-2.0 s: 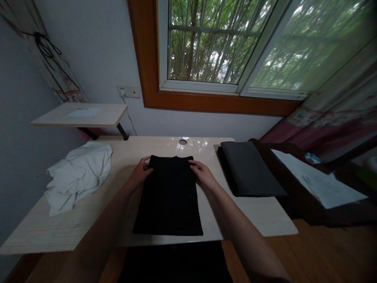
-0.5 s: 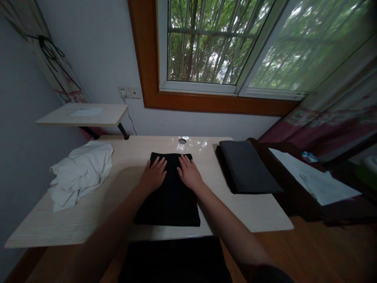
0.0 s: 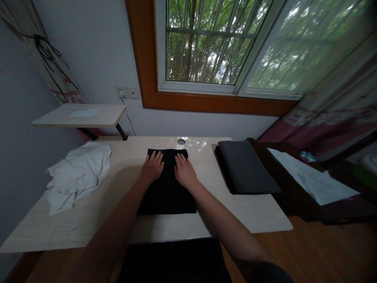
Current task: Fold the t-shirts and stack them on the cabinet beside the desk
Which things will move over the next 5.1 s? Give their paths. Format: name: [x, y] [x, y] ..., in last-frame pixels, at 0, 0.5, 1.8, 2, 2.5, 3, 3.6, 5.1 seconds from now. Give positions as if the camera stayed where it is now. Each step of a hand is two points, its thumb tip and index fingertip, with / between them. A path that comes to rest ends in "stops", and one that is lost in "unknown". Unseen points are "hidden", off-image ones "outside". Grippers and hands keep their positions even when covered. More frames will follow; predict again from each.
left hand: [163, 163]/[164, 154] [161, 160]/[161, 152] [135, 189]/[140, 177] stops
right hand: [175, 167]/[175, 157] [179, 184]/[180, 172] [192, 186]/[189, 177] stops

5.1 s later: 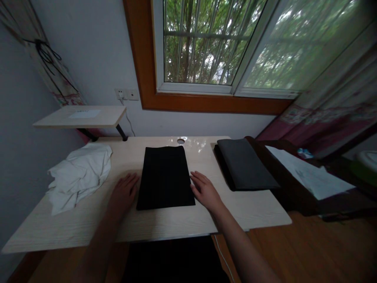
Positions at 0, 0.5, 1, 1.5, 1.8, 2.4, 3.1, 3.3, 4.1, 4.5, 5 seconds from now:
black t-shirt: [166, 176] [166, 176] [166, 176] [166, 176] [166, 176] [166, 177] [166, 150] [165, 133] [164, 177] [164, 182] [165, 184]
left hand: [136, 187]/[139, 178] [134, 185]/[137, 176] [135, 184]/[135, 175] [143, 171]/[139, 161] [149, 168]/[140, 157] [154, 167]/[142, 156] [147, 143]/[138, 131] [146, 141]/[134, 124] [147, 179]/[138, 164] [148, 184]/[141, 167] [146, 177]/[141, 162]
right hand: [193, 186]/[189, 177] [193, 186]/[189, 177] [193, 186]/[188, 176] [188, 175]/[187, 171] [184, 170]/[186, 168] [183, 168]/[186, 159] [189, 143]/[192, 136] [190, 141]/[194, 131] [187, 173]/[190, 161] [186, 177]/[186, 165] [185, 172]/[186, 163]

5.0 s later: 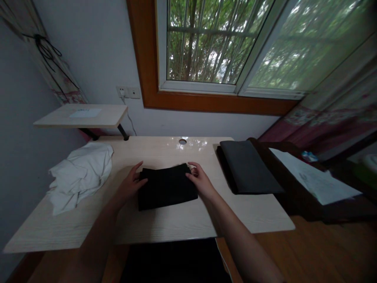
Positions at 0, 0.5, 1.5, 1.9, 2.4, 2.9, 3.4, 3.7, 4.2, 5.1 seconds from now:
left hand: [147, 179]/[142, 163] [145, 174]/[143, 166] [143, 169]/[143, 162] [162, 178]/[164, 169] [159, 179]/[158, 168] [147, 179]/[147, 168] [160, 186]/[160, 174] [157, 188]/[157, 174] [145, 188]/[145, 175] [146, 199]/[156, 189]
right hand: [187, 174]/[188, 164] [190, 172]/[190, 165] [191, 169]/[190, 168] [173, 178]/[170, 168] [177, 177]/[177, 165] [188, 174]/[185, 162] [168, 191]/[168, 176] [175, 194]/[174, 178] [191, 201]/[188, 183] [196, 194]/[191, 191]

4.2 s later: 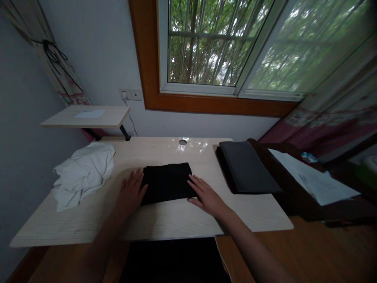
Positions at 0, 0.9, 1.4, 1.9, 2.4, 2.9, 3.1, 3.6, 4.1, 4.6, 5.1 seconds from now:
black t-shirt: [168, 182] [170, 178] [171, 178] [176, 187] [172, 185] [167, 180] [166, 176] stops
left hand: [146, 187]/[146, 174] [147, 198]/[156, 188] [152, 195]/[162, 184] [150, 182]/[151, 174] [151, 172]/[146, 163] [147, 171]/[141, 162] [146, 167]/[142, 160] [146, 178]/[141, 167] [146, 187]/[152, 175] [144, 190]/[148, 188] [144, 193]/[149, 193]
right hand: [190, 200]/[187, 182] [196, 193]/[191, 190] [196, 190]/[193, 186] [208, 172]/[206, 169] [191, 163]/[193, 157] [188, 179]/[186, 166] [187, 173]/[185, 163] [187, 187]/[184, 181] [193, 183]/[188, 181] [196, 188]/[192, 187] [197, 187]/[193, 187]

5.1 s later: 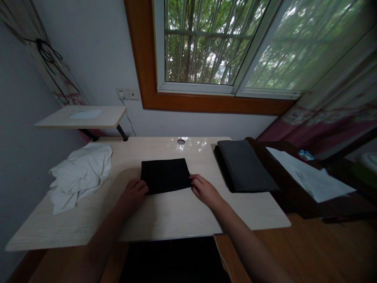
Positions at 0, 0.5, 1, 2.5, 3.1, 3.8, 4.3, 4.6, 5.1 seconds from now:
black t-shirt: [166, 175] [164, 176] [164, 177] [164, 178] [167, 176] [170, 177] stops
left hand: [142, 193]/[147, 193] [147, 185]/[153, 182] [159, 172]/[157, 162] [137, 182]/[144, 176] [145, 189]/[151, 190] [148, 182]/[153, 177] [152, 192]/[158, 190] [152, 186]/[157, 180] [152, 186]/[157, 178]
right hand: [195, 186]/[191, 186] [191, 175]/[184, 172] [163, 171]/[166, 161] [184, 180]/[180, 177] [187, 175]/[184, 170] [185, 177]/[182, 176] [186, 174]/[185, 166] [186, 174]/[185, 167] [186, 175]/[184, 169]

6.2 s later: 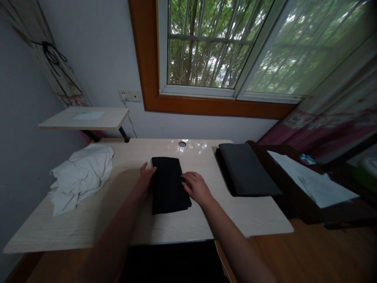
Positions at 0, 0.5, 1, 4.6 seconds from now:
black t-shirt: [169, 185] [166, 191] [165, 192] [244, 165]
left hand: [155, 167]/[148, 163] [158, 173]/[154, 163] [154, 174]/[152, 162] [156, 174]/[157, 168]
right hand: [183, 183]/[180, 177] [181, 187]/[178, 179] [174, 180]/[174, 175] [255, 159]/[259, 154]

